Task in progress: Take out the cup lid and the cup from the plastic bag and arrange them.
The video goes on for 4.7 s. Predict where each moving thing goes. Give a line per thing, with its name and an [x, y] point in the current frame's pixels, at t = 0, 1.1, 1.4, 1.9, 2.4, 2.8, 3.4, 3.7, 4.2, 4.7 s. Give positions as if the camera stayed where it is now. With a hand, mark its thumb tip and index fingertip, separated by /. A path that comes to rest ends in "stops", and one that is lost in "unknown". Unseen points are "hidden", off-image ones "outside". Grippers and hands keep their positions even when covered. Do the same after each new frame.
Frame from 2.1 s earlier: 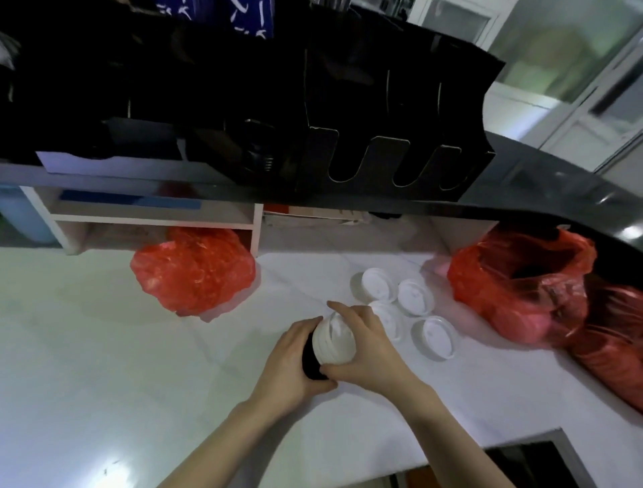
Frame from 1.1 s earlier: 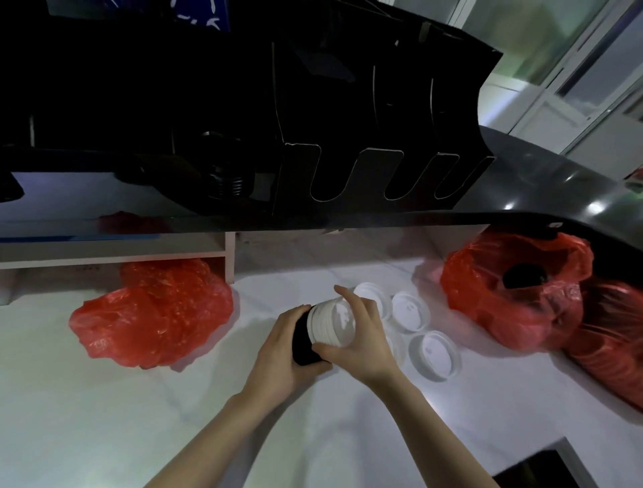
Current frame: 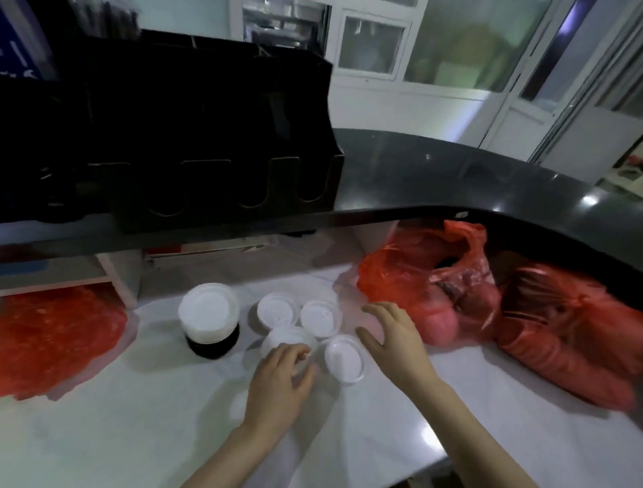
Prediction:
tall stack of black lids with one white rim: hidden [470, 302] [470, 302] [475, 307] [469, 322] [475, 318] [390, 338] [293, 370] [204, 388] [207, 376]
red plastic bag for lids: [430, 287] [440, 308] [449, 307] stops
left hand: [312, 368]/[308, 356] [439, 337]/[449, 290] [452, 335]/[452, 293] [472, 303]/[456, 296] [461, 320]/[458, 296] [472, 320]/[466, 287] [392, 346]/[371, 330] [280, 389]/[267, 371] [196, 428]/[173, 393] [236, 448]/[231, 435]
right hand: [359, 330]/[363, 312] [482, 319]/[490, 282] [490, 303]/[509, 279] [476, 319]/[477, 300] [481, 324]/[482, 301] [488, 318]/[489, 288] [418, 343]/[405, 307] [309, 377]/[309, 339] [214, 382]/[212, 360] [260, 363]/[260, 351]

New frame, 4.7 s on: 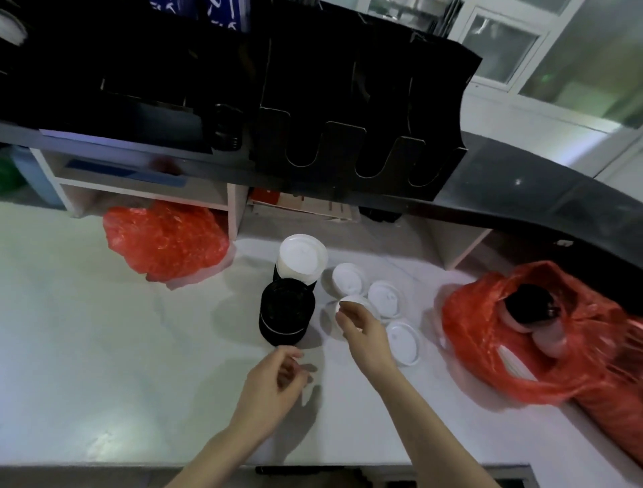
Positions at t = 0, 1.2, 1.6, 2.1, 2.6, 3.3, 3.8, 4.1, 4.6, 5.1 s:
short stack of white lids: [515, 364] [524, 356] [452, 337] [437, 319] stops
short stack of black lids: [530, 303] [530, 303] [530, 303] [530, 303] [537, 306] [518, 291] [527, 275] [495, 293] [396, 300] [366, 328]
left hand: [304, 374]/[304, 362] [482, 348]/[491, 346] [422, 317]/[436, 317] [419, 369]/[412, 363] [530, 314]/[531, 303] [523, 304]/[533, 274] [556, 304]/[545, 260] [529, 268]/[495, 276] [373, 282]/[391, 297] [355, 321]/[360, 327]
right hand: [338, 314]/[338, 305] [537, 362]/[538, 350] [467, 352]/[462, 338] [441, 350]/[441, 332] [562, 334]/[568, 304] [531, 307]/[538, 278] [553, 280]/[555, 260] [516, 299]/[518, 271] [425, 304]/[437, 271] [369, 358]/[363, 337]

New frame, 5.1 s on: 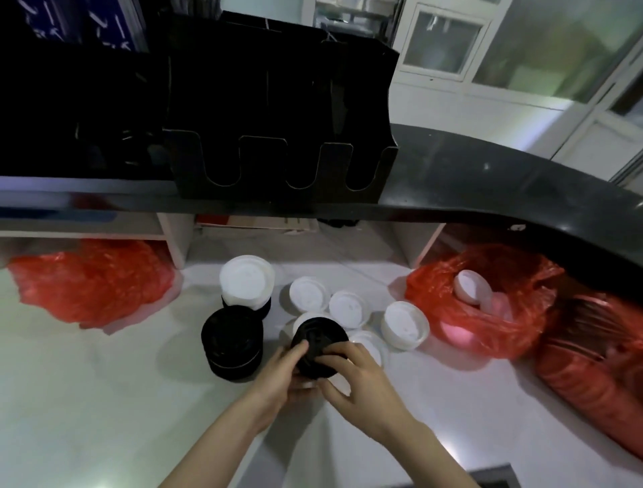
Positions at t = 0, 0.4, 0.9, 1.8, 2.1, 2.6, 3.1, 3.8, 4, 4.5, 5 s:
short stack of black lids: [320, 347] [306, 391] [329, 375] hidden hidden hidden hidden [323, 368] stops
stack of white lids: [498, 306] [498, 306] [498, 306] [499, 304] [514, 286] [482, 267] [506, 262] [469, 310] [446, 339] [426, 366] [441, 366]
single white lid: hidden hidden hidden [448, 332] [448, 332] [454, 321] [453, 300] hidden hidden hidden hidden
red plastic bag for lids: [482, 302] [482, 302] [482, 302] [485, 309] [491, 298] [488, 289] stops
left hand: [307, 342]/[315, 347] [288, 401]/[285, 380] [323, 398]/[315, 366] [467, 338]/[463, 295] [491, 310]/[474, 285] [468, 302]/[472, 289] [458, 279]/[457, 278] [446, 303]/[447, 302] [418, 329]/[420, 325] [389, 403]/[395, 369] [543, 373]/[552, 356]
right hand: [321, 382]/[316, 359] [320, 433]/[308, 418] [358, 396]/[348, 376] [487, 311]/[504, 299] [509, 301]/[515, 295] [474, 287]/[478, 272] [505, 281]/[511, 274] [454, 346]/[471, 313] [430, 374]/[446, 342] [410, 414]/[417, 374] [606, 426]/[605, 407]

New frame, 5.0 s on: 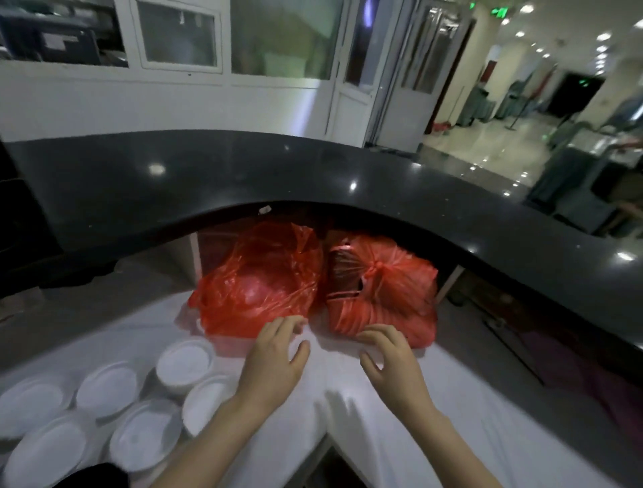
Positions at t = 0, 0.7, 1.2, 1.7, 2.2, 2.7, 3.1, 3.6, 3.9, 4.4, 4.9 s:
red plastic bag for cups: [382, 289] [380, 300] [394, 305] [392, 305] [401, 313] [400, 311] [400, 313] [404, 306] [391, 311] [391, 306] [402, 313]
two nested black paper cups: hidden hidden hidden hidden hidden hidden hidden [392, 302] [392, 302] [392, 302] [375, 309]
left hand: [304, 343]/[306, 323] [377, 267]/[385, 262] [411, 272]/[412, 270] [414, 273]/[411, 276] [422, 281]/[429, 281] [403, 266]/[401, 268] [387, 292]/[395, 268] [380, 276]/[387, 282] [318, 301]/[337, 277] [347, 295]/[361, 287] [339, 335]/[359, 297]
right hand: [363, 354]/[358, 339] [390, 271]/[389, 268] [423, 270]/[418, 269] [429, 285]/[429, 283] [437, 287]/[430, 277] [430, 294]/[428, 286] [428, 298]/[428, 292] [436, 295]/[416, 281] [432, 304]/[447, 305] [445, 325]/[443, 295] [430, 326]/[434, 287]

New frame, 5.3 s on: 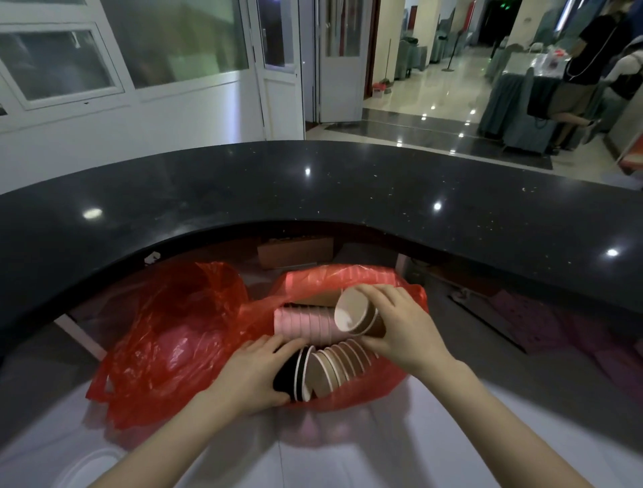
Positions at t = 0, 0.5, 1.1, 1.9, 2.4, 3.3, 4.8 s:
two nested black paper cups: [291, 373] [257, 371] hidden hidden hidden hidden hidden
two nested ribbed brown cups: [360, 312] [359, 323] outside hidden hidden hidden hidden
tall stack of plain brown cups: [313, 299] [313, 299] [313, 299] hidden hidden hidden [337, 289]
left hand: [293, 394]/[307, 337] [277, 360]/[269, 308] outside unknown
right hand: [356, 337]/[357, 284] [352, 337]/[376, 283] outside/[152, 447] unknown

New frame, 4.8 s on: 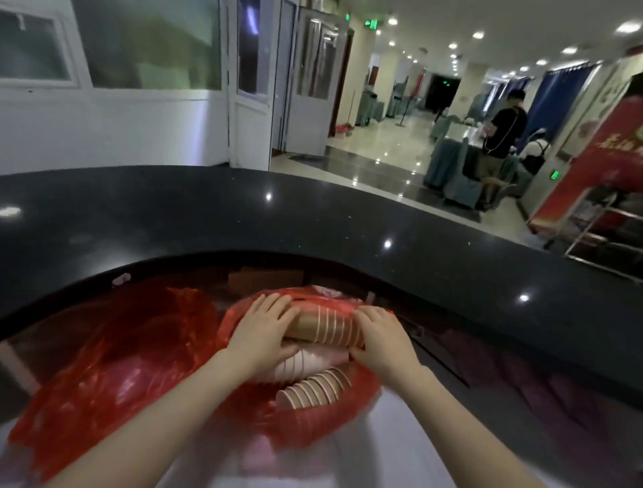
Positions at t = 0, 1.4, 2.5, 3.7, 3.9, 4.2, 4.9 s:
tall stack of plain brown cups: [320, 325] [271, 290] hidden hidden hidden hidden hidden
tall stack of ribbed brown cups: [313, 390] [327, 381] outside hidden hidden hidden hidden
left hand: [291, 362]/[290, 323] [276, 311]/[257, 290] unknown
right hand: [351, 349]/[348, 315] [352, 399]/[343, 353] outside unknown

